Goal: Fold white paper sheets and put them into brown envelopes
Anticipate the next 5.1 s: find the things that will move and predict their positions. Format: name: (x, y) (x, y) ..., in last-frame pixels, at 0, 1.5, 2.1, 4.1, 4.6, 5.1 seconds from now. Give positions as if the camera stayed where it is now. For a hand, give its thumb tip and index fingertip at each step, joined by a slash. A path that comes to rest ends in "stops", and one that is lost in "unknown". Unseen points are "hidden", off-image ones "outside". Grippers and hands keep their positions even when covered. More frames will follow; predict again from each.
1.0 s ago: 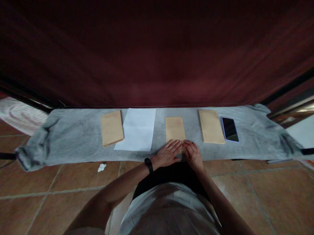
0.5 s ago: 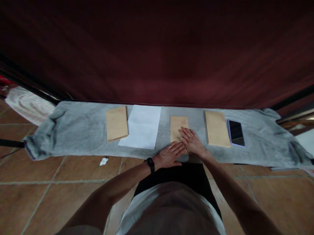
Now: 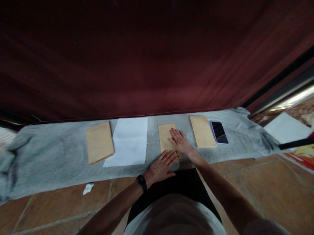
brown envelope: (168, 142) (170, 142) (170, 142) (180, 134) (172, 142) (172, 139)
left hand: (175, 175)/(178, 158) (171, 164)/(173, 157) (167, 160)/(171, 156) (176, 153)/(172, 148) (171, 155)/(166, 156) (171, 152)/(171, 149)
right hand: (171, 140)/(170, 131) (181, 164)/(177, 153) (179, 161)/(174, 154) (184, 151)/(180, 156) (179, 160)/(175, 161) (174, 168)/(172, 158)

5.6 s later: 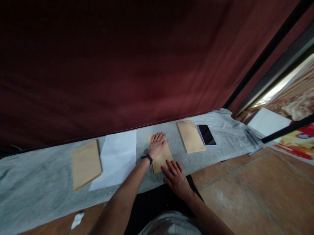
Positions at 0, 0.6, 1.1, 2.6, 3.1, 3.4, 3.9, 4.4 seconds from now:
brown envelope: (161, 155) (159, 148) (160, 150) stops
left hand: (165, 142)/(166, 135) (169, 164)/(171, 154) (168, 185)/(169, 170) (169, 176)/(169, 164) (170, 150)/(167, 141) (170, 152)/(168, 142) (169, 184)/(169, 168) (167, 185)/(165, 170)
right hand: (166, 178)/(162, 168) (171, 175)/(165, 167) (168, 171)/(164, 163) (175, 177)/(169, 167) (174, 177)/(169, 167) (174, 177)/(169, 167) (173, 178)/(168, 168) (177, 173)/(174, 163)

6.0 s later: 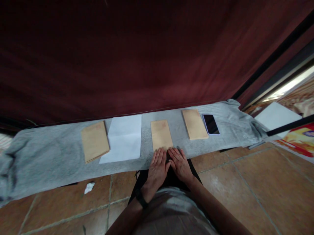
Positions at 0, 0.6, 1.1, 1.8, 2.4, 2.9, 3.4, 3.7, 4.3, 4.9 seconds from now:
brown envelope: (161, 135) (162, 136) (161, 135) (162, 135) (162, 134) (162, 136) (162, 136) (162, 136) (164, 131) (173, 135)
left hand: (169, 163)/(166, 153) (164, 165)/(160, 152) (163, 163)/(162, 151) (170, 134)/(168, 127) (166, 146)/(168, 137) (160, 158)/(155, 148) (163, 162)/(161, 151) (158, 156)/(157, 149) (166, 145)/(164, 141) (172, 151)/(168, 146)
right hand: (170, 162)/(167, 151) (170, 160)/(168, 150) (167, 162)/(165, 152) (167, 161)/(164, 151) (168, 161)/(164, 152) (168, 161)/(165, 152) (168, 162)/(165, 153) (168, 161)/(166, 152) (173, 152)/(169, 144) (175, 150)/(174, 154)

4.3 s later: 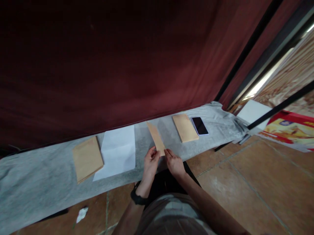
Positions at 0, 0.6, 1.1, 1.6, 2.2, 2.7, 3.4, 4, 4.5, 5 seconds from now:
brown envelope: (156, 138) (166, 141) (162, 142) (162, 143) (161, 141) (158, 139) (160, 143) stops
left hand: (160, 151)/(158, 148) (167, 156)/(163, 153) (158, 157)/(156, 150) (169, 139)/(167, 132) (167, 162)/(166, 152) (163, 156)/(163, 146) (164, 155)/(167, 157) (167, 169)/(169, 156) (160, 167)/(158, 157) unknown
right hand: (167, 157)/(163, 150) (169, 155)/(169, 159) (170, 165)/(166, 155) (169, 164)/(166, 155) (176, 158)/(174, 150) (172, 152)/(168, 149) (170, 154)/(171, 151) (175, 162)/(172, 155) (170, 167)/(169, 156) (166, 163)/(167, 154)

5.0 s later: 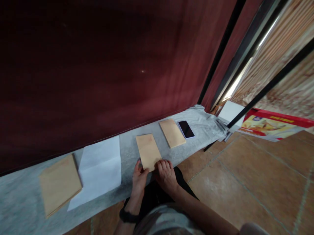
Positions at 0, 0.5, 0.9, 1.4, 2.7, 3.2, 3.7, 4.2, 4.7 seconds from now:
brown envelope: (149, 152) (163, 146) (162, 148) (172, 132) (171, 133) stops
white paper sheet: (99, 170) (99, 170) (99, 170) (99, 170) (99, 170) (99, 170) (98, 169) (119, 167) (124, 165)
right hand: (156, 174)/(156, 163) (167, 158)/(164, 162) (168, 162)/(168, 164) (175, 143)/(178, 146) (175, 142)/(175, 148) (176, 142)/(175, 148) (173, 151)/(173, 153) stops

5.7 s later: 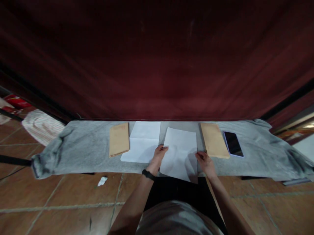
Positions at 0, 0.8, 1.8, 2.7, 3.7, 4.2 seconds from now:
white paper sheet: (180, 153) (180, 144) (181, 152) (180, 152) (180, 149) (184, 144)
left hand: (168, 148)/(167, 148) (169, 139)/(167, 137) (162, 157)/(172, 153) (184, 164)/(186, 155) (166, 162)/(168, 161) (167, 152)/(166, 152)
right hand: (195, 154)/(195, 155) (195, 141)/(195, 140) (199, 165)/(193, 156) (203, 178)/(189, 166) (198, 165)/(194, 162) (204, 148)/(204, 153)

